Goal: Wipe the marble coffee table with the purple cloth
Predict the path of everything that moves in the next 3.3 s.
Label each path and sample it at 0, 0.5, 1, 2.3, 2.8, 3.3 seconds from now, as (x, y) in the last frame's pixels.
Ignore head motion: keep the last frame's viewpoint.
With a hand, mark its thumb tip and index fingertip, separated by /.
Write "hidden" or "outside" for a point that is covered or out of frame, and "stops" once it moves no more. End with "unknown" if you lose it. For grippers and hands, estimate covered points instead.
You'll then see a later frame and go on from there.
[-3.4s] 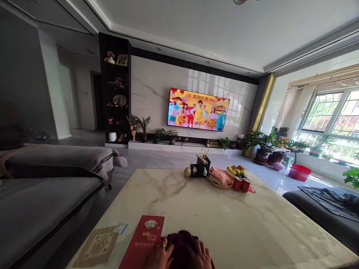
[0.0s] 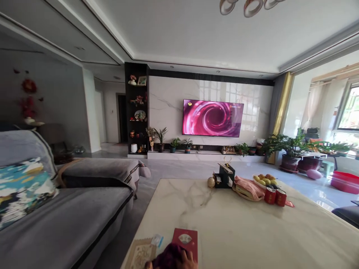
purple cloth: (169, 258) (164, 253) (160, 248) outside outside outside

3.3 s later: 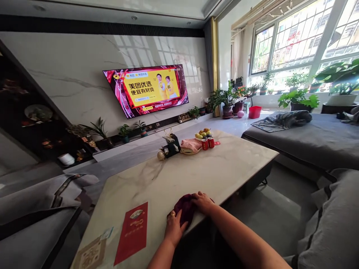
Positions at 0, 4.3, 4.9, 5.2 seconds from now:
purple cloth: (186, 207) (227, 174) (210, 175) (214, 175)
left hand: (186, 220)/(183, 208) (216, 167)/(214, 163) (203, 167)/(203, 162) (207, 184)/(206, 176)

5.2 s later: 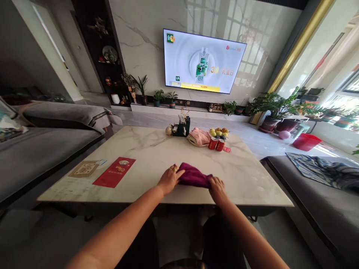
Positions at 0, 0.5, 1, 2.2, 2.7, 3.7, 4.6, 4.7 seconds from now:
purple cloth: (193, 176) (184, 188) (185, 188) (186, 160) (184, 159) (184, 143) (207, 188) (211, 194)
left hand: (179, 179)/(185, 172) (175, 200)/(178, 191) (175, 204)/(176, 195) (181, 160)/(183, 156) (175, 166)/(177, 158) (158, 180)/(159, 170) (158, 175)/(158, 168) (158, 175)/(158, 168)
right hand: (213, 189)/(207, 182) (192, 199)/(192, 184) (190, 201)/(191, 192) (188, 160)/(189, 156) (187, 164)/(185, 159) (181, 143)/(180, 140) unknown

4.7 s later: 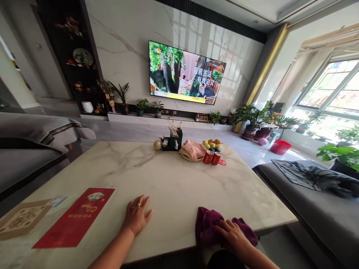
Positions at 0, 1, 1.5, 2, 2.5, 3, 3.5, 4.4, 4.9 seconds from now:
purple cloth: (220, 226) (205, 163) (215, 178) (235, 207) (219, 204) (188, 184) (215, 183) (177, 181) (210, 180)
right hand: (220, 242)/(210, 226) (201, 165)/(201, 162) unknown

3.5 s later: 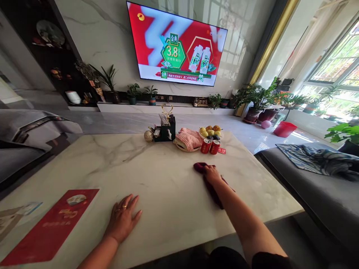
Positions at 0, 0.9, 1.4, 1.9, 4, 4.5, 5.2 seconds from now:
purple cloth: (211, 181) (165, 181) (204, 178) hidden (248, 182) stops
red drink can: (206, 146) (206, 146) (206, 146) (206, 146) (211, 161) stops
right hand: (207, 173)/(204, 169) (154, 189)/(155, 181) (200, 179)/(194, 172) unknown

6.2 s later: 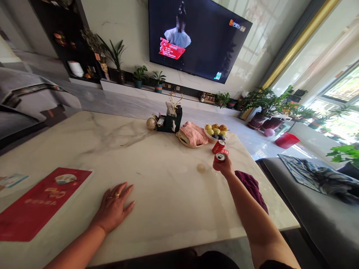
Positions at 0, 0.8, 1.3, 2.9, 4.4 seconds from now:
purple cloth: (252, 190) (252, 190) (252, 190) (208, 175) (220, 188)
red drink can: (219, 161) (212, 149) (208, 145) stops
right hand: (215, 161)/(220, 154) (209, 149)/(217, 143) (206, 144)/(211, 137) (199, 167)/(199, 161) (220, 175)/(218, 167)

